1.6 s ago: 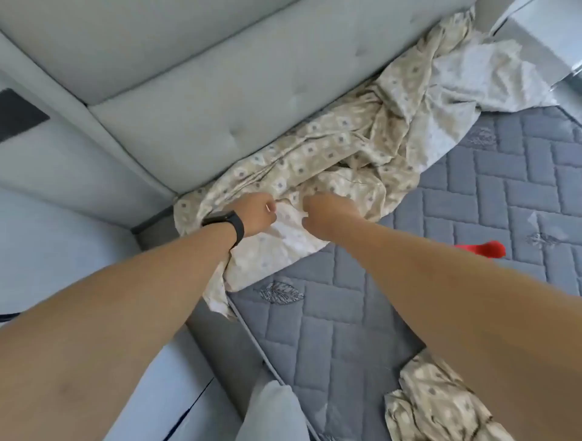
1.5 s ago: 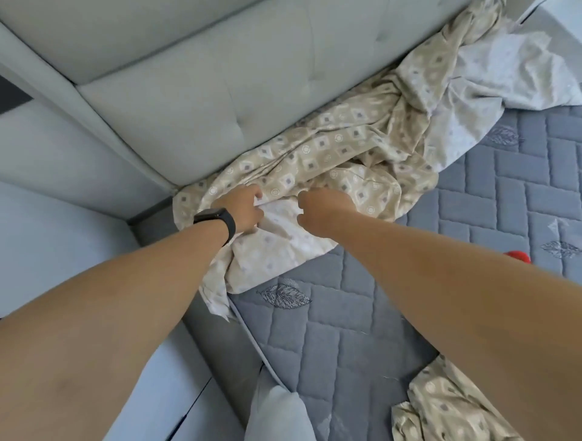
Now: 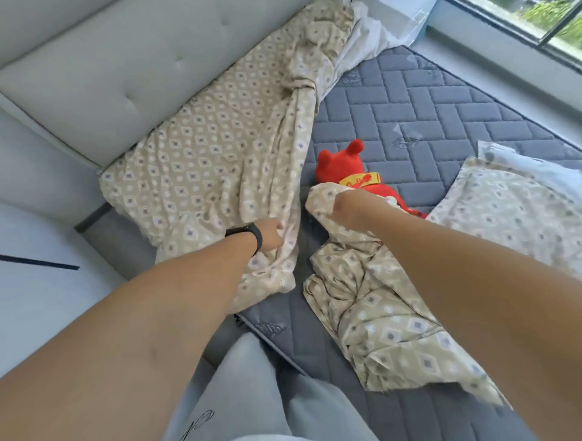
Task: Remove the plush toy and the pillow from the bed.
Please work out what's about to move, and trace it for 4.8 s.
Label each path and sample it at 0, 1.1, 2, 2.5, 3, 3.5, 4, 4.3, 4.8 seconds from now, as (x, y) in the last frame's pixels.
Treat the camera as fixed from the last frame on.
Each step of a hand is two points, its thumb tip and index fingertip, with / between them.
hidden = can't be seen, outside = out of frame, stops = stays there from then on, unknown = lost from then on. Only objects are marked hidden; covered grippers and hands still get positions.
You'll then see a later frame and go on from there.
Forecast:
beige patterned bed sheet: (246, 155) (345, 150) stops
smaller beige patterned cloth: (382, 309) (372, 322) (461, 265) (461, 181) outside (518, 157) (523, 123) (577, 78) (513, 114)
left hand: (280, 238)/(281, 237) (314, 245)/(316, 237) outside unknown
right hand: (334, 214)/(340, 218) (371, 255)/(372, 257) outside outside unknown

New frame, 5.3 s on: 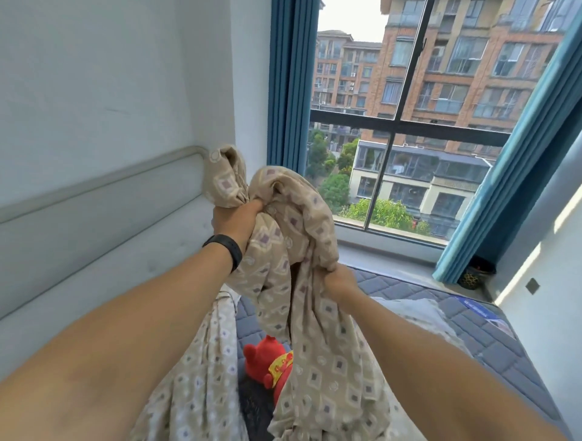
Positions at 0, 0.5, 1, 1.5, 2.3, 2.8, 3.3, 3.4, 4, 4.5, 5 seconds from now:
smaller beige patterned cloth: (305, 300) (170, 275) (121, 295) (152, 366) stops
beige patterned pillow: (503, 401) (503, 401) (503, 401) (503, 401) (472, 386) (462, 399) (488, 380) (488, 375) (338, 334) (122, 255) outside
left hand: (261, 199)/(241, 201) (61, 207)/(38, 213) (40, 260)/(11, 254) (174, 288)/(171, 280) (381, 439)/(375, 429) outside (394, 392)/(399, 391) (401, 383)/(405, 380) (332, 320)/(337, 345) (192, 237)/(228, 242) (90, 294)/(114, 297)
right hand: (325, 273)/(322, 277) (139, 175)/(138, 170) (81, 226)/(96, 224) (185, 275)/(191, 272) outside outside (410, 427)/(423, 410) (415, 416)/(425, 399) (364, 301)/(354, 290) (205, 228)/(192, 224) (111, 322)/(121, 320)

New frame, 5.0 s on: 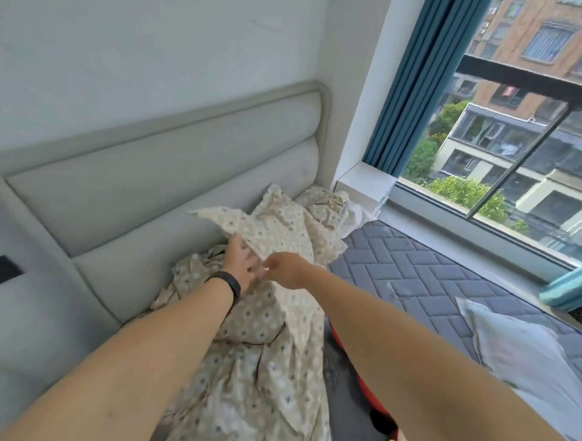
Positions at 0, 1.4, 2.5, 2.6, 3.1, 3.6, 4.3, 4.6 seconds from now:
beige patterned pillow: (282, 236) (253, 280) stops
small red plush dog with cream face: hidden outside outside outside (353, 390) (222, 385) (191, 339) (188, 336)
purple plush toy: hidden outside outside outside (424, 420) (276, 382) (224, 341) (225, 340)
left hand: (241, 234)/(256, 241) outside outside outside (388, 425)/(351, 402) (240, 397)/(212, 388) (193, 348)/(175, 342) (194, 347)/(172, 342)
right hand: (263, 271)/(266, 269) outside outside outside (447, 423)/(457, 395) (268, 385)/(281, 355) (214, 348)/(223, 325) (211, 347)/(225, 317)

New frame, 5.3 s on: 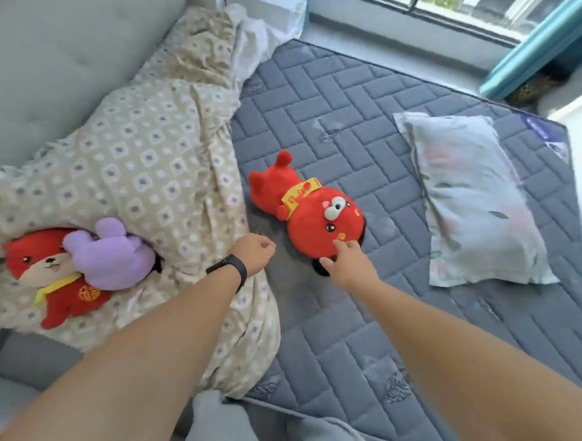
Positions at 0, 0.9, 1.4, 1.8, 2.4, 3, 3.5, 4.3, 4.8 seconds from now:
white floral pillow: (473, 200) (465, 202) (478, 197) (421, 249) (369, 293) (327, 300) (328, 233) (120, 171) (120, 171)
left hand: (273, 246)/(276, 253) (378, 303)/(377, 304) (415, 301)/(415, 298) (453, 246)/(458, 281) (360, 295)/(378, 296) (386, 276)/(419, 261) (256, 107)/(280, 136) outside/(10, 92) (282, 229)/(292, 223)
right hand: (322, 257)/(335, 243) (451, 270)/(448, 269) (521, 262)/(502, 256) (498, 247)/(481, 260) (424, 291)/(410, 287) (390, 304)/(385, 306) (292, 22)/(294, 23) (120, 150)/(153, 156) (337, 251)/(342, 258)

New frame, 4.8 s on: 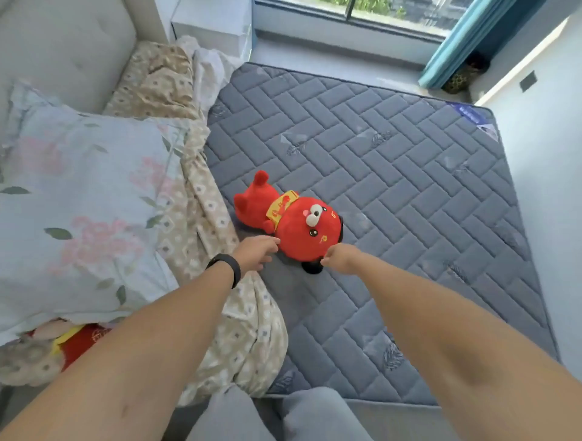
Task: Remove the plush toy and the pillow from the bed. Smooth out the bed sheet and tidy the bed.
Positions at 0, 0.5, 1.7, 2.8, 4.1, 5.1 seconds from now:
beige patterned bed sheet: (209, 227) (209, 227) (209, 227) (209, 227) (220, 279) (220, 264)
large red plush dog with black ears: (294, 220) (293, 221) (39, 141) (32, 235) stops
left hand: (276, 248)/(283, 241) (299, 243)/(279, 247) outside (242, 232)/(242, 243) (226, 333)/(223, 307) (229, 294)/(235, 290)
right hand: (323, 257)/(327, 261) (326, 220)/(335, 219) (77, 169)/(109, 192) (261, 239)/(264, 227) (260, 313)/(259, 312) (295, 314)/(294, 315)

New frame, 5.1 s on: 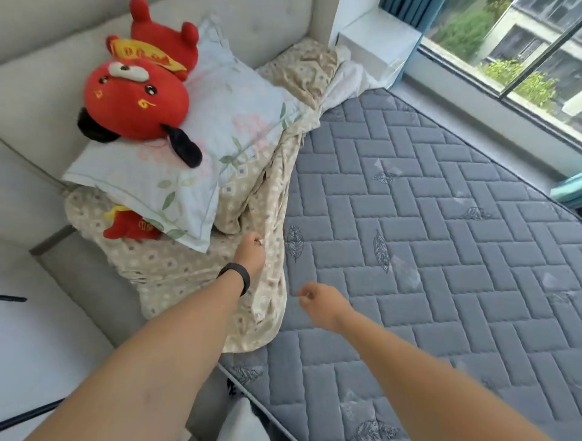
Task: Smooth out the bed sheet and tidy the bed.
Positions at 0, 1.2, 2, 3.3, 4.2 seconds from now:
beige patterned bed sheet: (264, 218) (292, 260) (256, 251) (454, 381) outside
left hand: (256, 245)/(262, 245) (319, 362)/(320, 359) (259, 301)/(250, 281) outside outside
right hand: (303, 296)/(300, 299) (332, 333)/(330, 336) (315, 330)/(314, 334) (539, 414)/(521, 437) outside

